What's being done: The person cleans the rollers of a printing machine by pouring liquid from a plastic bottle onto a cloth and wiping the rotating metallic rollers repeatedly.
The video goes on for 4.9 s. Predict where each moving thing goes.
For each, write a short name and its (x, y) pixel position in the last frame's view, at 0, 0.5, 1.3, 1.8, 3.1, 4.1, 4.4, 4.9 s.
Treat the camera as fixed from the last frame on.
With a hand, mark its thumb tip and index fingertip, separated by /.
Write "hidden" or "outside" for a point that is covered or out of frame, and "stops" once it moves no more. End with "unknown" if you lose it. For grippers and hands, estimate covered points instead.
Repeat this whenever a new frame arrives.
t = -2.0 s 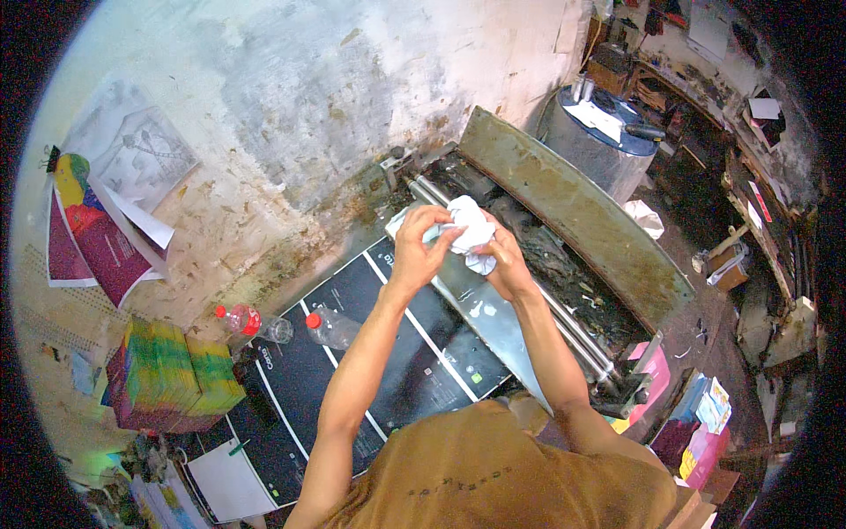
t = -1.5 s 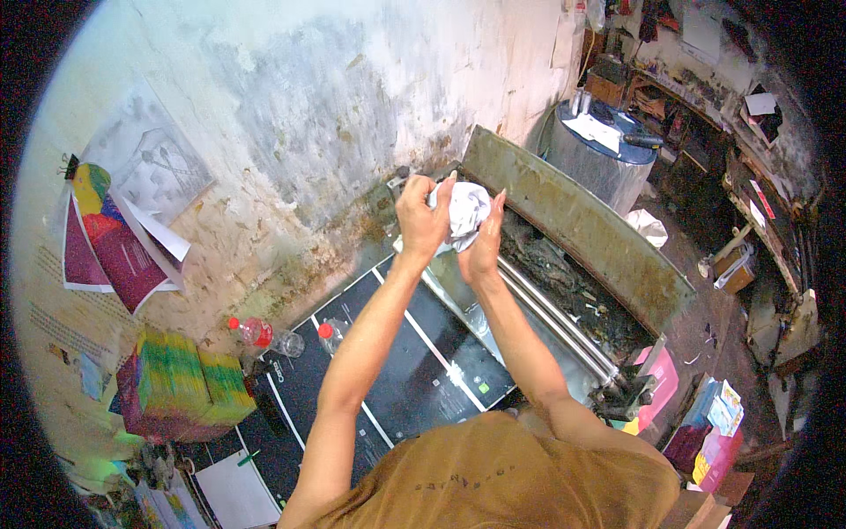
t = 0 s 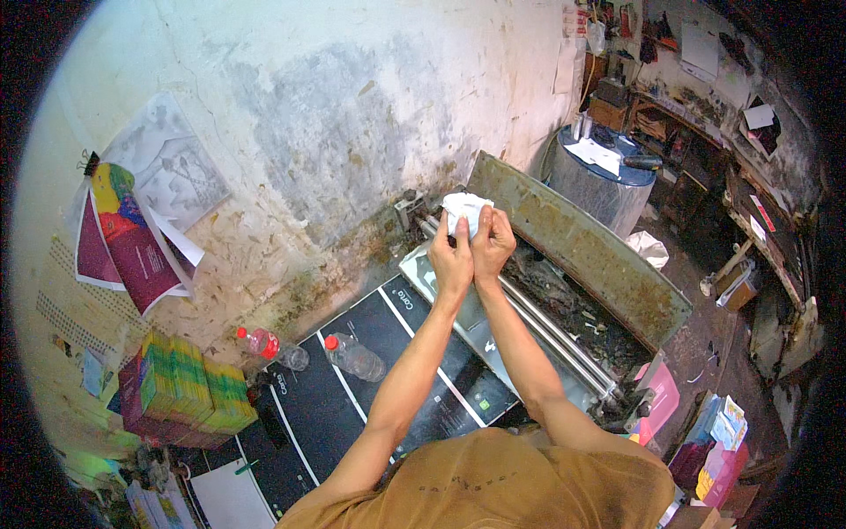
white cloth: (464, 212) (463, 223) (470, 234) (462, 226) (449, 229) (438, 245) stops
left hand: (463, 218)/(457, 211) (432, 204)/(446, 218) (470, 240)/(456, 223) (441, 214)/(444, 222) (442, 246)/(443, 250) (421, 238)/(414, 234) (411, 247)/(412, 248) (415, 219)/(418, 235)
right hand: (485, 207)/(479, 213) (493, 199)/(482, 203) (491, 210)/(471, 214) (480, 213)/(471, 210) (470, 213)/(459, 227) (454, 233)/(453, 225) (448, 235)/(449, 233) (457, 233)/(456, 227)

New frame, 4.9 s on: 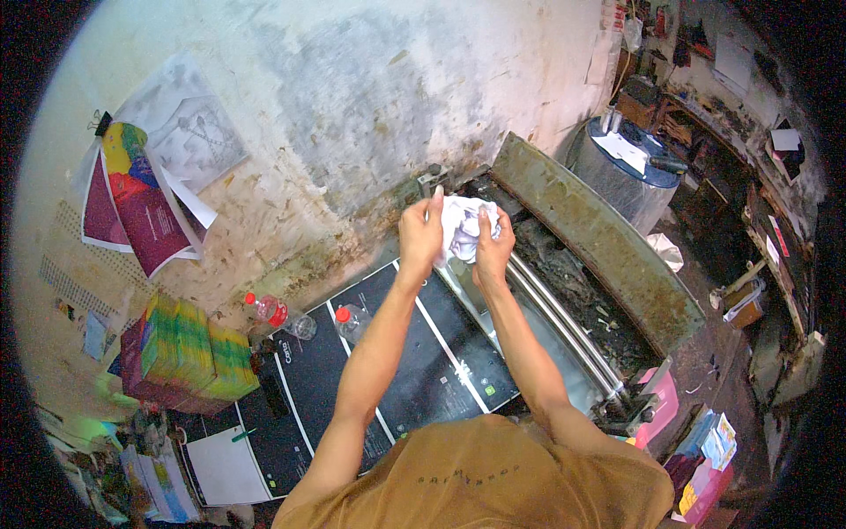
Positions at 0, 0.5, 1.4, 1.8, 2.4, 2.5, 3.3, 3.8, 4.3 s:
white cloth: (464, 225) (464, 208) (443, 222) (437, 239) (443, 242) (447, 240) (441, 243) (446, 250) (447, 251)
left hand: (440, 194)/(442, 212) (457, 234)/(459, 221) (418, 223)/(421, 224) (401, 195)/(398, 194) (426, 240)/(437, 238) (425, 242)/(439, 240) (440, 248)/(443, 246) (431, 222)/(431, 243) (428, 247)/(442, 253)
right hand: (481, 212)/(481, 207) (466, 211)/(475, 213) (448, 223)/(456, 205) (456, 231)/(441, 220) (467, 235)/(464, 227) (471, 230)/(469, 224) (466, 232)/(451, 236) (444, 251)/(447, 238) (455, 250)/(457, 243)

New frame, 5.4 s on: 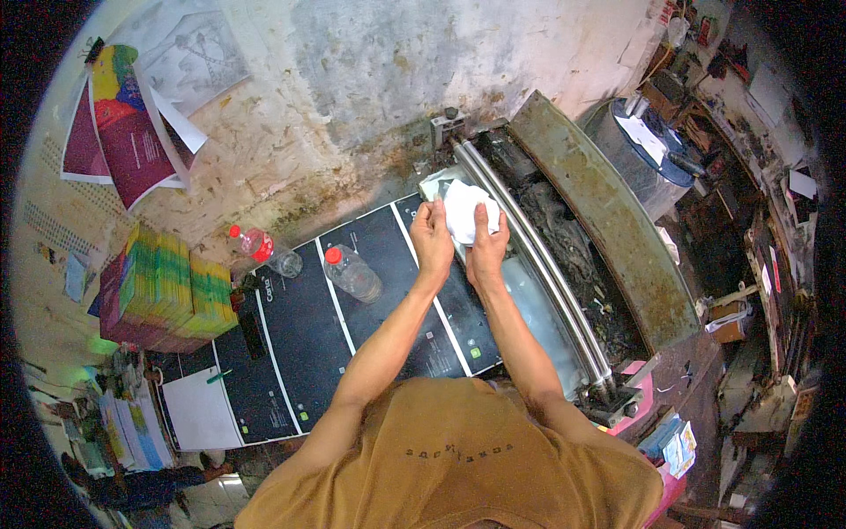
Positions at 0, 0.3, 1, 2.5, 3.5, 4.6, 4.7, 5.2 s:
white cloth: (467, 212) (472, 219) (473, 232) (455, 239) (483, 246) (718, 279) (709, 285) (610, 311)
large clear plastic bottle with red cap: (353, 274) (353, 274) (353, 274) (353, 274) (353, 274) (352, 264) (344, 263) (443, 253)
left hand: (438, 201)/(448, 213) (448, 199)/(452, 207) (476, 257)/(460, 215) (449, 261)/(435, 238) (483, 280)/(463, 248) (368, 260)/(336, 246) (354, 258)/(334, 246) (445, 271)/(456, 242)
right hand: (483, 206)/(478, 204) (486, 206)/(477, 205) (494, 213)/(473, 211) (463, 237)/(455, 230) (492, 241)/(471, 234) (726, 279)/(721, 267) (717, 285)/(712, 275) (607, 320)/(612, 315)

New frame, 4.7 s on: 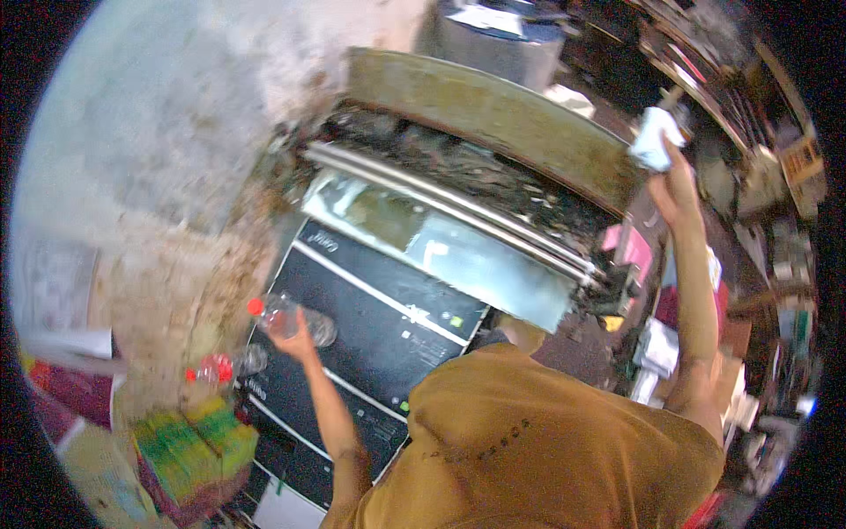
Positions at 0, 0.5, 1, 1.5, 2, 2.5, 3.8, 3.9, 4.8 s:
white cloth: (656, 139) (564, 211) (532, 219) (512, 207) (522, 213) (570, 242) (581, 250) (579, 248) (522, 213)
large clear plastic bottle with red cap: (293, 321) (362, 268) (400, 222) (403, 206) (425, 205) (482, 229) (489, 236) (485, 233) (365, 211)
left hand: (298, 311)/(276, 312) (375, 285)/(369, 247) (417, 240)/(414, 204) (427, 223)/(428, 184) (456, 223)/(459, 191) (518, 247)/(521, 219) (529, 240)/(533, 227) (526, 240)/(529, 226) (385, 226)/(351, 185)
right hand: (665, 135)/(654, 126) (567, 222)/(568, 213) (537, 225)/(537, 217) (514, 213)/(508, 203) (525, 220)/(520, 210) (571, 252)/(570, 241) (580, 256)/(580, 246) (579, 255)/(578, 245) (523, 218)/(520, 207)

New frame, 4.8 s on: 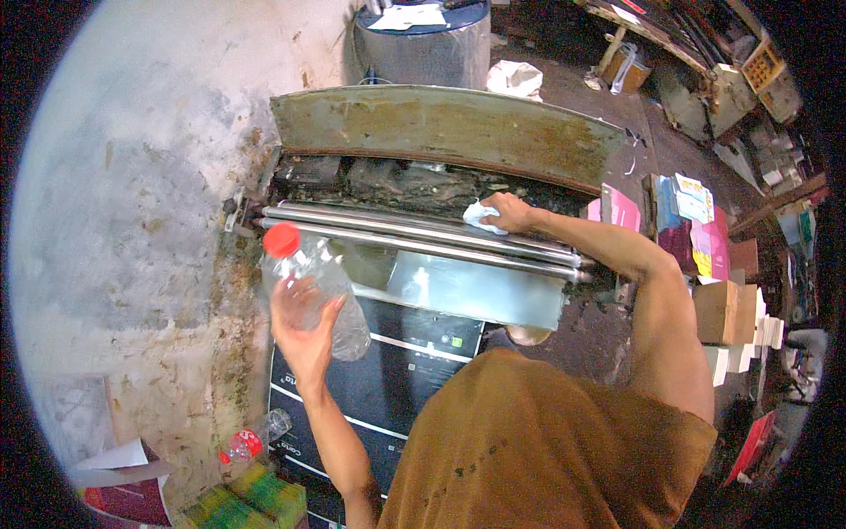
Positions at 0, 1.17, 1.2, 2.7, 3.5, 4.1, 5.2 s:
white cloth: (481, 217) (362, 203) (357, 202) (280, 201) (276, 203) (309, 205) (511, 224)
large clear plastic bottle with red cap: (315, 292) (309, 407) (307, 399) (241, 278) (234, 279) (247, 285) (395, 294)
left hand: (338, 301)/(291, 274) (316, 406)/(280, 396) (315, 399)/(279, 387) (254, 273)/(233, 266) (251, 277)/(230, 262) (270, 281)/(243, 259) (432, 296)/(414, 266)
right hand: (483, 222)/(478, 210) (364, 209)/(356, 202) (360, 208)/(351, 202) (288, 202)/(280, 200) (287, 204)/(276, 201) (323, 207)/(308, 203) (516, 229)/(508, 219)

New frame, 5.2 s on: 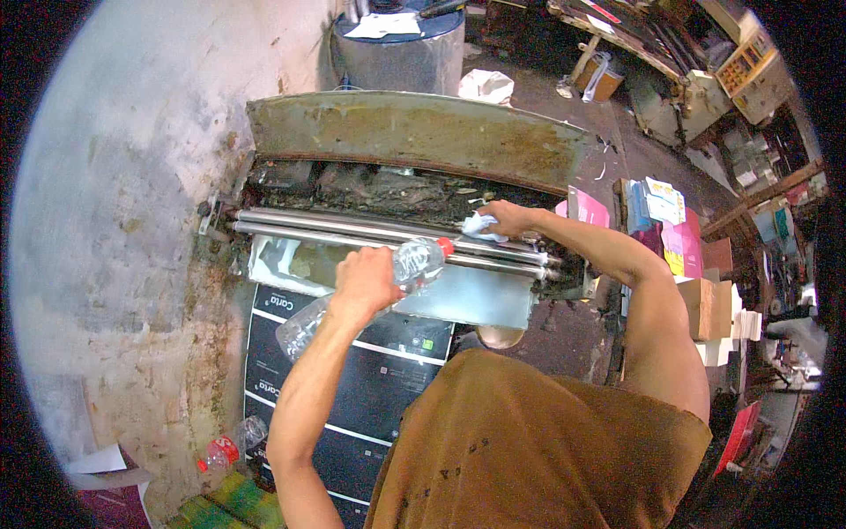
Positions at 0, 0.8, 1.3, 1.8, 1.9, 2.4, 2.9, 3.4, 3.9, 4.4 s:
white cloth: (478, 226) (520, 231) (520, 227) (488, 203) (477, 188) (351, 218) (358, 255) (303, 249) (250, 244) (239, 19)
large clear plastic bottle with red cap: (364, 294) (425, 275) (422, 265) (389, 262) (359, 270) (308, 452) (362, 493) (330, 481) (338, 480) (358, 497)
left hand: (400, 295)/(382, 266) (467, 255)/(466, 249) (468, 250)/(471, 243) (412, 267)/(386, 235) (377, 279)/(337, 245) (323, 445)/(284, 449) (367, 488)/(338, 500) (343, 476)/(310, 490) (350, 474)/(318, 485) (361, 495)/(340, 511)
right hand: (483, 231)/(476, 221) (522, 239)/(517, 220) (519, 236)/(513, 220) (485, 205)/(482, 202) (478, 184)/(467, 184) (360, 234)/(348, 216) (367, 244)/(357, 254) (308, 238)/(297, 251) (252, 236)/(245, 244) (288, 201)/(270, 205)

